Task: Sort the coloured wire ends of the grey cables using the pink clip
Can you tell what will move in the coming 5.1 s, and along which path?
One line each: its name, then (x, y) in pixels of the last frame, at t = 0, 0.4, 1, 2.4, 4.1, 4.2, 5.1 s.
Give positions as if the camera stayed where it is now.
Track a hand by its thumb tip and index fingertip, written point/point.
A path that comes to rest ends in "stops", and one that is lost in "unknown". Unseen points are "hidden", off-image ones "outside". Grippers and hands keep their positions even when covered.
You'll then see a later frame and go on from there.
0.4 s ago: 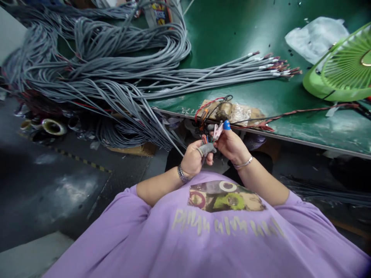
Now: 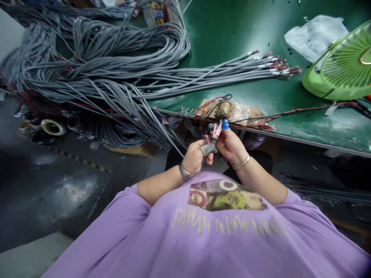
grey cable with coloured wire ends: (180, 151) (178, 150) (179, 151) (179, 151) (163, 136) (159, 130) (209, 75)
left hand: (217, 145)/(211, 150) (212, 145)/(208, 150) (213, 142)/(210, 148) (214, 142)/(211, 147) (188, 131)/(190, 135) (188, 129)/(189, 128) (201, 96)/(200, 88)
right hand: (225, 115)/(214, 127) (225, 117)/(215, 129) (225, 115)/(215, 127) (225, 114)/(214, 127) (269, 124)/(266, 119) (275, 113)/(272, 106) (274, 107)/(267, 105)

